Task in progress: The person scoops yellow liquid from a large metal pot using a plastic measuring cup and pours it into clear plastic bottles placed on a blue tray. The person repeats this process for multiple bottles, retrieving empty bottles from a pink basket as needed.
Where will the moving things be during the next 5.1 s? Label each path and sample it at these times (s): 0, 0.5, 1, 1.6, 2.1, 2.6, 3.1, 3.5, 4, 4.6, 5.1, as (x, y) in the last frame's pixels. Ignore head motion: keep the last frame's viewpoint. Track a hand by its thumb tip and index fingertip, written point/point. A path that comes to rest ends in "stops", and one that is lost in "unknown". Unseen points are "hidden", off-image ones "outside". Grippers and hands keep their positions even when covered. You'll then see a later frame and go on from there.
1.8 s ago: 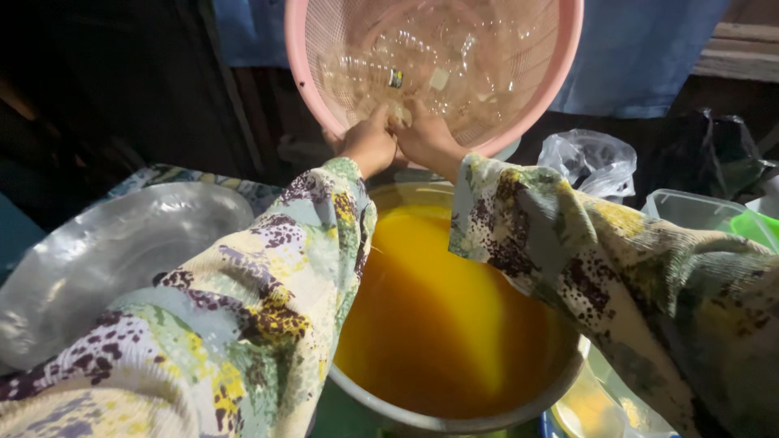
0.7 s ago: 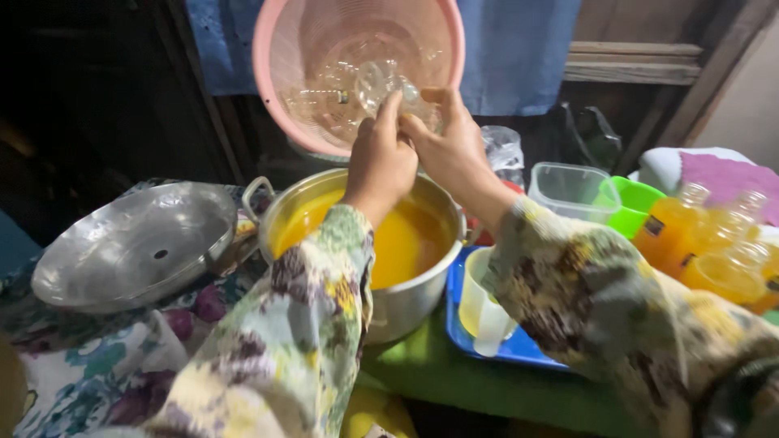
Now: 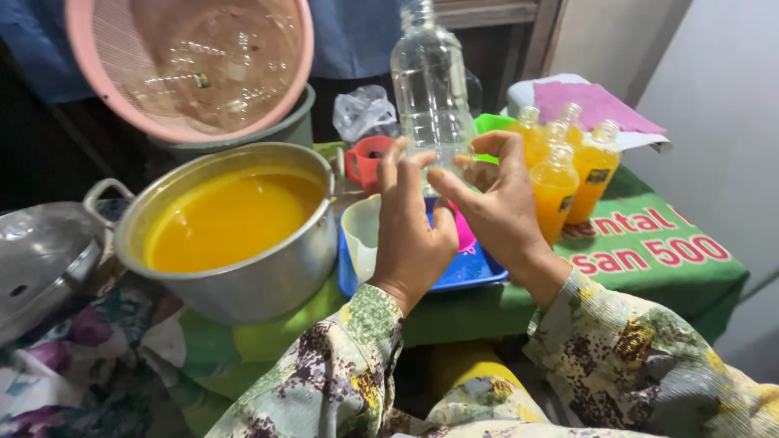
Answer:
clear plastic bottle: (432, 97) (469, 203) (461, 235) (451, 236) (451, 235) (455, 237) (457, 234) (457, 234) (457, 234) (447, 237) (445, 240)
translucent plastic measuring cup: (364, 234) (364, 234) (364, 234) (364, 234) (364, 234) (364, 234) (384, 250) (386, 253) (392, 225) (381, 198) (379, 185)
left hand: (438, 202)/(428, 152) (485, 258)/(441, 214) (463, 268)/(436, 239) (460, 272)/(423, 240) (456, 278)/(415, 245) (453, 278)/(431, 243) (394, 279)/(359, 252) (380, 276)/(359, 248) (382, 235)/(353, 213) (368, 174)/(352, 154) (377, 153)/(366, 128)
right hand: (437, 178)/(474, 147) (474, 262)/(486, 218) (459, 272)/(472, 237) (450, 276)/(467, 241) (475, 276)/(471, 234) (491, 195)/(493, 188) (455, 274)/(450, 257) (434, 281)/(436, 266) (451, 259)/(493, 236) (437, 263)/(466, 229) (434, 267)/(464, 232)

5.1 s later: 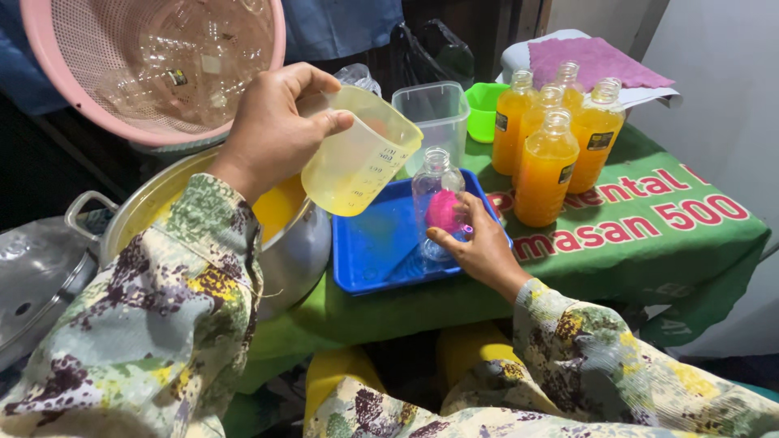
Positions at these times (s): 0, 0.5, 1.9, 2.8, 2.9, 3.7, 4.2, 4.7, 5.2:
translucent plastic measuring cup: (358, 152) (362, 152) (370, 132) (378, 126) (378, 125) (381, 123) (384, 119) (391, 112) (405, 106)
left hand: (350, 117)/(335, 90) (364, 113)/(356, 85) (391, 89)/(392, 61) (404, 83)/(411, 55) (403, 82)/(410, 54) (409, 83)/(416, 53) (412, 81)/(424, 53) (421, 79)/(435, 49) (430, 80)/(443, 56)

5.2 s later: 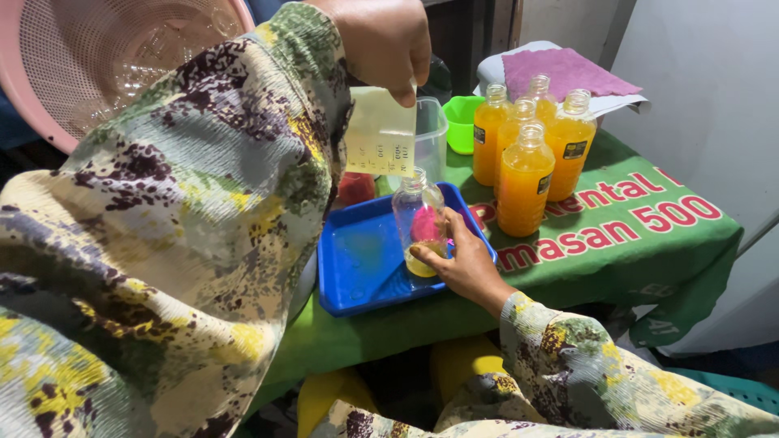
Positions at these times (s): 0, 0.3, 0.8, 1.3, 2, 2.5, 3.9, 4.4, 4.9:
clear plastic bottle: (420, 223) (420, 223) (419, 228) (345, 257) stops
translucent plastic measuring cup: (379, 130) (392, 129) (365, 155) (269, 171) (183, 233) (169, 253) (220, 238) (223, 205) (313, 209)
left hand: (400, 106)/(410, 82) (411, 106)/(423, 84) (392, 119)/(394, 86) (246, 134)/(217, 112) (192, 240)/(154, 208) (192, 257)/(197, 236) (201, 223)/(183, 213) (190, 177)/(178, 161) (288, 182)/(282, 166)
right hand: (412, 249)/(437, 207) (412, 250)/(439, 206) (414, 246)/(444, 202) (384, 218)/(402, 159) (324, 227)/(335, 176) (322, 230)/(331, 184) (338, 216)/(349, 173) (379, 191)/(401, 141) (422, 229)/(462, 179)

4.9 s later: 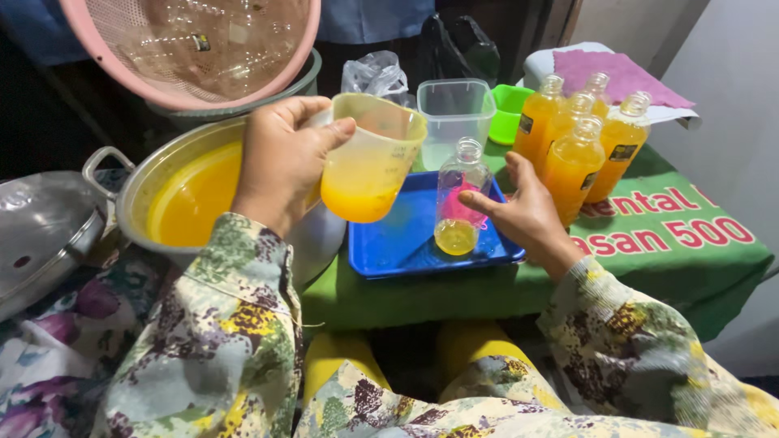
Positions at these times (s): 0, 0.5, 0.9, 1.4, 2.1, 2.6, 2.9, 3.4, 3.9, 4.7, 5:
clear plastic bottle: (461, 198) (484, 192) (486, 197) (485, 197) (490, 196) stops
translucent plastic measuring cup: (370, 158) (392, 167) (392, 158) (393, 157) (388, 157) (386, 155) (387, 154) stops
left hand: (352, 125)/(345, 110) (383, 132)/(376, 116) (387, 117)/(381, 100) (394, 114)/(386, 98) (396, 111)/(385, 94) (401, 107)/(389, 92) (404, 105)/(393, 91) (407, 105)/(397, 98) (410, 102)/(398, 94) (415, 101)/(401, 92) (417, 99)/(400, 86)
right hand: (466, 200)/(513, 156) (455, 215)/(478, 172) (448, 224)/(469, 180) (440, 230)/(468, 179) (438, 228)/(466, 178) (438, 229)/(468, 178) stops

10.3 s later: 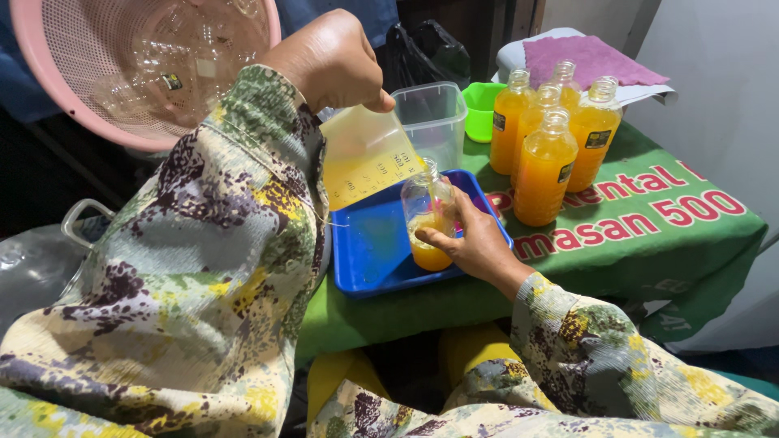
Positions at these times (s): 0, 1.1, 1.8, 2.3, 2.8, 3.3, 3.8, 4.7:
translucent plastic measuring cup: (366, 156) (370, 151) (373, 148) (375, 145) (378, 142) (382, 141) (385, 140) (389, 137)
left hand: (385, 103)/(359, 94) (391, 101)/(366, 85) (397, 99)/(363, 84) (401, 96)/(361, 82) (406, 96)/(367, 78) (409, 100)/(374, 79) (413, 103)/(379, 80) (414, 103)/(399, 83)
right hand: (419, 235)/(445, 179) (419, 235)/(443, 180) (419, 234)/(444, 180) (421, 235)/(444, 179) (418, 234)/(443, 179) (419, 234)/(443, 181) (420, 235)/(442, 179) (434, 203)/(458, 156)

